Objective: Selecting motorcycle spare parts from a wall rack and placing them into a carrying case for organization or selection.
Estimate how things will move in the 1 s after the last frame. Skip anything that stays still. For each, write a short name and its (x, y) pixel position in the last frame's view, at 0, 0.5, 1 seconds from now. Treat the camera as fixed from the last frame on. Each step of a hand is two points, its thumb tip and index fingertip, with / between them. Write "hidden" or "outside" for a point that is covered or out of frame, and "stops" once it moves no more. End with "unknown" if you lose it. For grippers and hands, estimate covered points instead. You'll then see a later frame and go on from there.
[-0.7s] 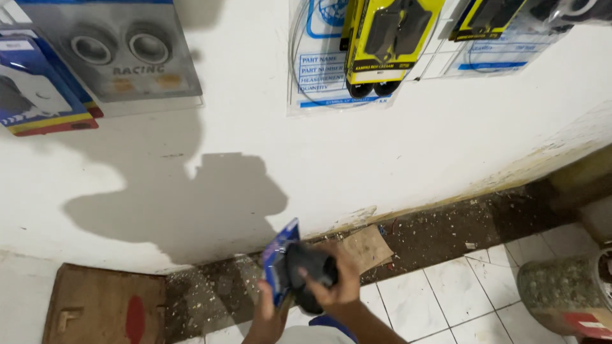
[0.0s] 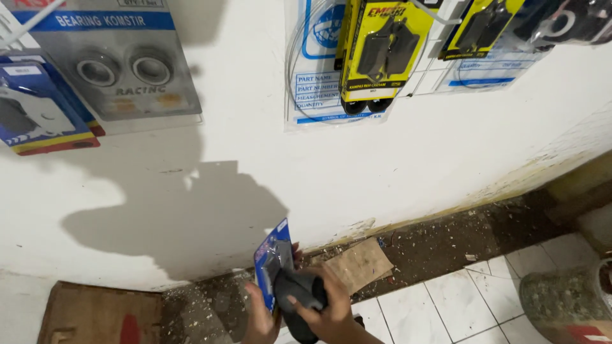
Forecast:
black handheld barcode scanner: (299, 299) (308, 284) (301, 279)
left hand: (250, 288)/(284, 257) (275, 293)/(289, 272) (271, 285)/(288, 267)
right hand: (294, 297)/(303, 271) (300, 283)/(309, 262) (293, 277)/(305, 253)

